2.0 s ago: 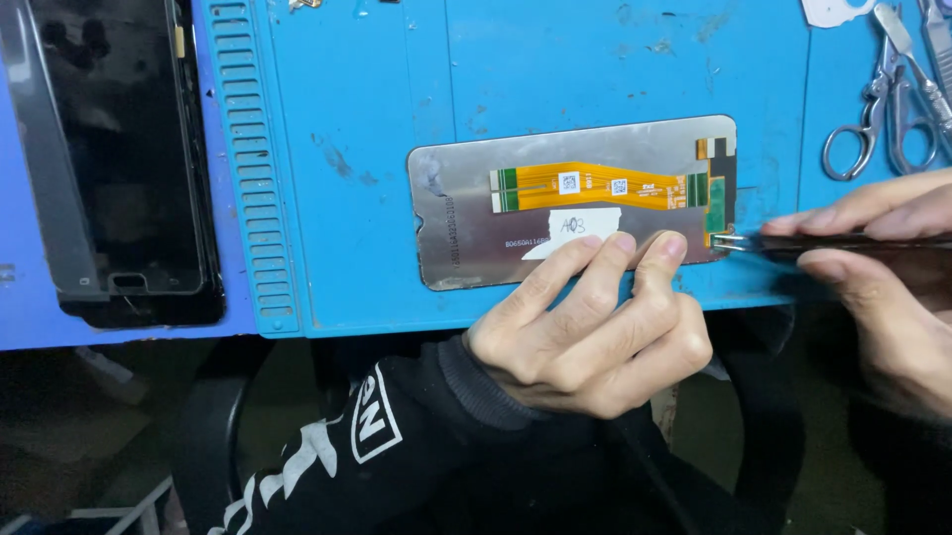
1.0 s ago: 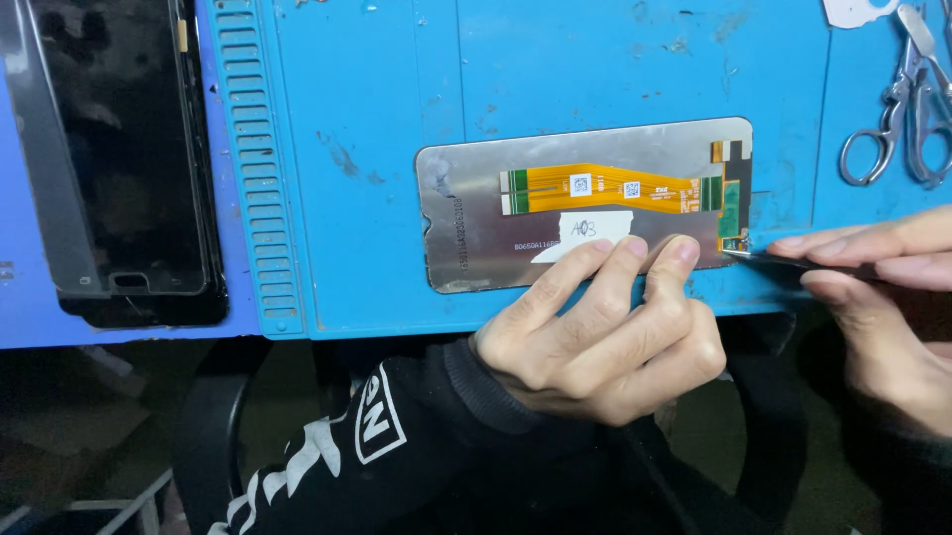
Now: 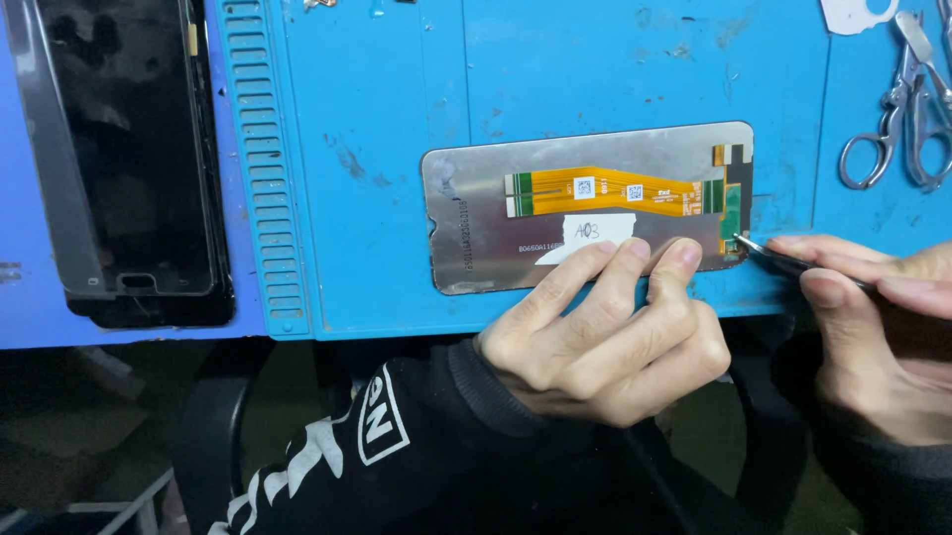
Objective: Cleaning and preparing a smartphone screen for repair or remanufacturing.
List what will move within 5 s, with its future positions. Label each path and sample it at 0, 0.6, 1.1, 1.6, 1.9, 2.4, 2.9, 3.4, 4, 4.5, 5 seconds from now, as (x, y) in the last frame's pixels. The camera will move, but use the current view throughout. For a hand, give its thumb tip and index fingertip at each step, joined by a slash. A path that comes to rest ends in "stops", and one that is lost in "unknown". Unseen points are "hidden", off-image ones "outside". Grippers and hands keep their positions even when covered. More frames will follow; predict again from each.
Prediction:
black tweezers: (848, 281) (883, 266) (874, 333) (922, 333) (911, 236) (875, 238) (858, 254) (851, 267) stops
left hand: (667, 293)/(668, 308) (670, 296)/(671, 313) (726, 349)/(744, 321) (616, 396)/(609, 386) (476, 331)/(463, 327) (386, 378)/(383, 368) (420, 486)/(428, 462) (664, 360)/(707, 311) (670, 293)/(695, 256) (674, 294)/(693, 254) (667, 290)/(691, 253)
right hand: (828, 270)/(826, 281) (871, 265)/(854, 266) (850, 325)/(896, 307) (904, 335)/(913, 310) (929, 244)/(928, 227) (841, 243)/(905, 229) (846, 263)/(882, 247) (831, 259)/(856, 260) (825, 266)/(862, 272) (835, 259)/(846, 257) (824, 263)/(853, 259)

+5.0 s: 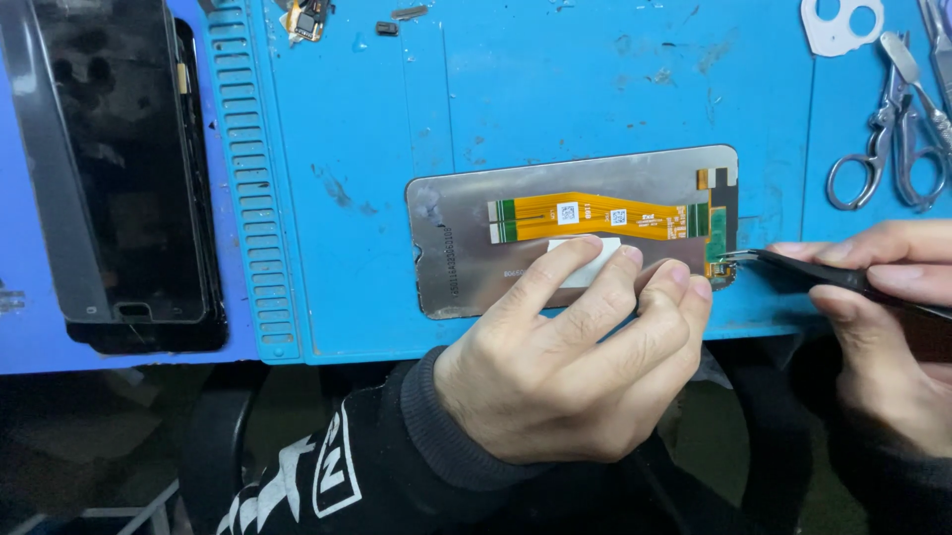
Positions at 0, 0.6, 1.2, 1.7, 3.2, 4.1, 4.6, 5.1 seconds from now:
black tweezers: (855, 282) (847, 291) (853, 267) (907, 226) (842, 200) outside (944, 257) (905, 246)
green tape strip: (717, 233) (716, 235) (719, 227) (792, 183) hidden hidden hidden hidden
left hand: (667, 317)/(692, 281) (673, 317)/(689, 281) (679, 327)/(686, 287) (684, 331)/(695, 292) unknown
right hand: (831, 280)/(862, 277) (829, 287)/(866, 301) (825, 252)/(831, 264) (908, 229)/(901, 226) (806, 193)/(799, 192) (932, 198)/outside outside/(934, 233) (862, 222)/(868, 232)

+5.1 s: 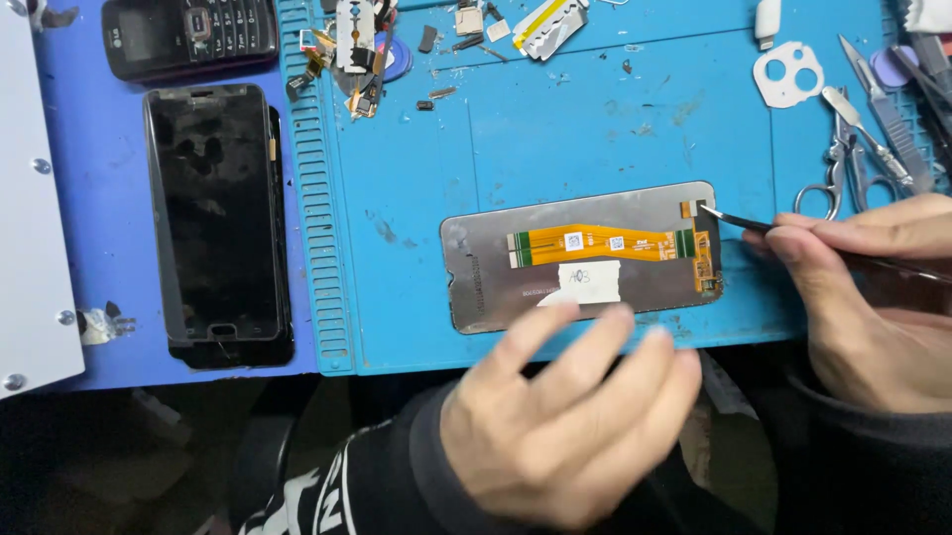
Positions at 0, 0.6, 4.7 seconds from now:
black tweezers: (833, 250) (827, 287) (937, 99)
left hand: (649, 400)/(690, 364) (686, 366)/(698, 263) (832, 489)/outside
right hand: (795, 231)/(802, 239) (763, 261)/(772, 255) (907, 118)/(945, 55)

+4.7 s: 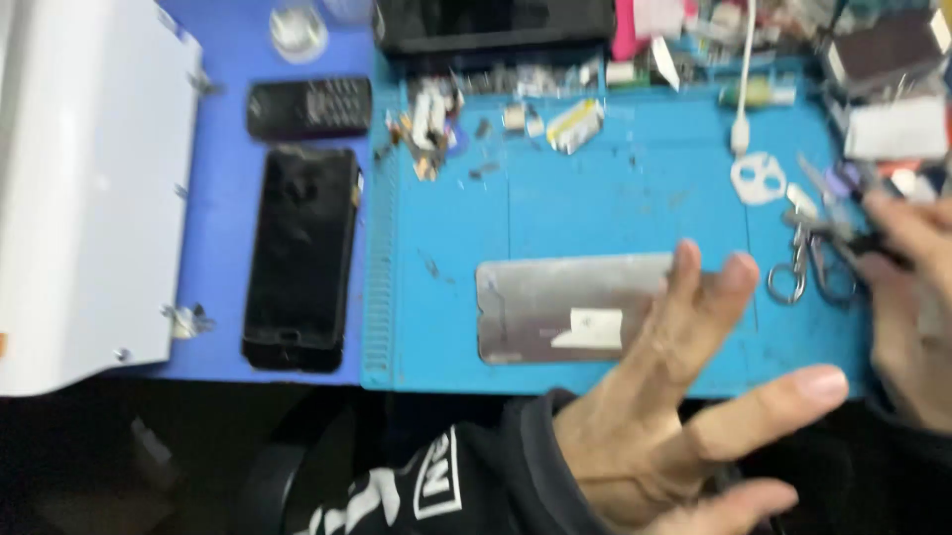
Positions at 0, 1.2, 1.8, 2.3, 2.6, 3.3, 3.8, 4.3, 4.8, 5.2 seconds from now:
grey cleaning cloth: hidden outside outside outside outside (660, 433) (625, 433) (634, 413) (714, 441) (751, 466)
left hand: (792, 487)/(828, 389) (792, 459)/(839, 373) (797, 462)/(835, 406) outside outside (663, 519)/(636, 479) (615, 398)/(647, 390) (628, 396)/(654, 378) (648, 446)/(650, 374) (685, 483)/(672, 460)
right hand: (867, 261)/(879, 219) outside outside unknown

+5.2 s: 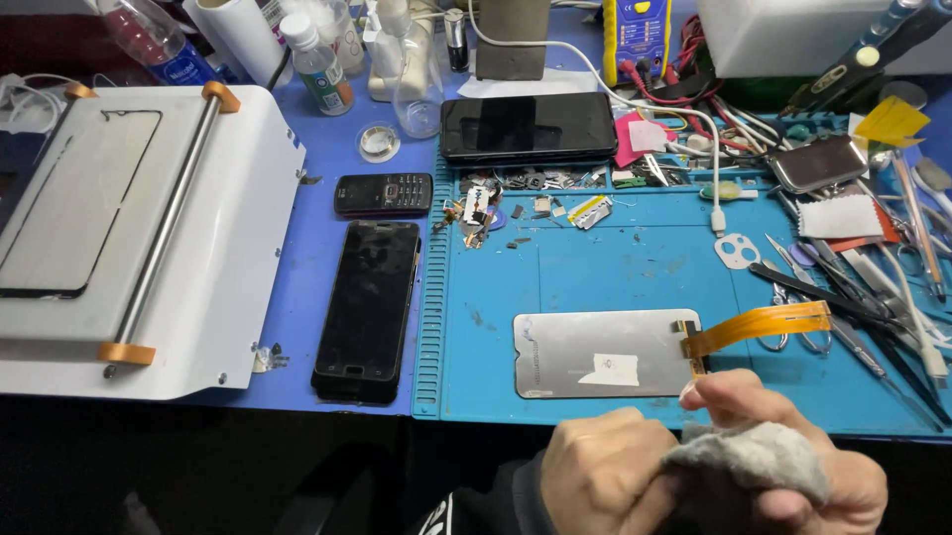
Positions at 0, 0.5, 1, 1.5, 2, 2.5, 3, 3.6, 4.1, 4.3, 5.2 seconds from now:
grey cleaning cloth: (736, 468) (783, 482) (758, 417) (685, 355) (692, 382) (689, 347) (689, 344) (685, 348) (699, 389) (691, 363) (692, 349)
left hand: (686, 483)/(675, 468) (704, 514)/(692, 479) (645, 410)/(635, 362) (643, 408)/(652, 384) (644, 410)/(649, 389) (638, 411)/(645, 391) stops
right hand: (779, 494)/(739, 461) (792, 518)/(782, 482) (756, 452)/(742, 420) (702, 400)/(684, 364) (701, 415)/(679, 375) (694, 381)/(691, 353) (699, 385)/(693, 356) (695, 376)/(676, 336) (733, 451)/(693, 391) (709, 414)/(690, 371) (706, 405)/(684, 362)

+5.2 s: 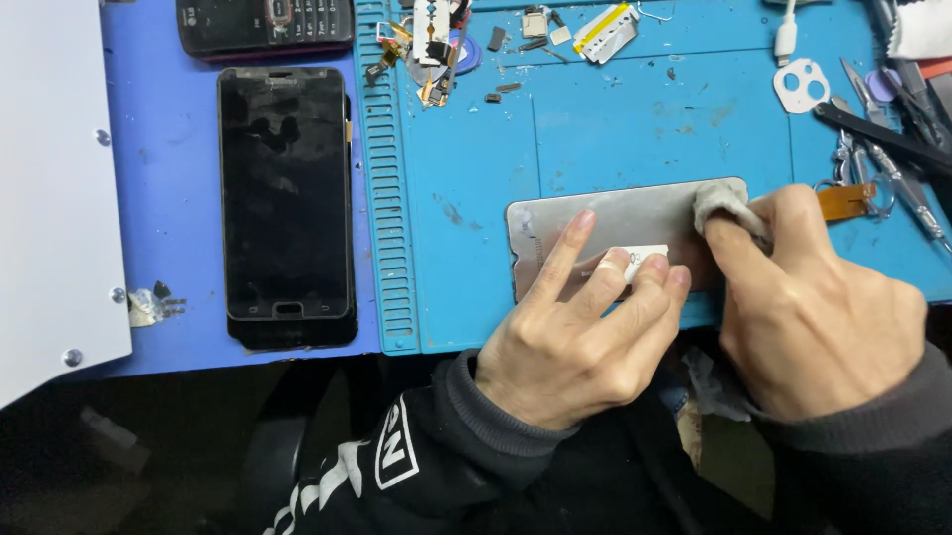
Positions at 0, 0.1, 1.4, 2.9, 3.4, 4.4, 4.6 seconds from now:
grey cleaning cloth: (724, 208) (728, 240) (697, 252) (658, 221) (615, 230) (570, 206) (576, 223)
left hand: (655, 308)/(669, 274) (656, 309)/(669, 275) (685, 349)/(706, 306) (627, 346)/(659, 310) (620, 345)/(643, 317) (616, 366)/(624, 338) (610, 371)/(625, 339)
right hand: (736, 283)/(714, 227) (741, 284)/(712, 236) (720, 287)/(692, 226) (714, 278)/(672, 237) (684, 287)/(641, 243) (635, 278)/(600, 248) (626, 281)/(592, 253)

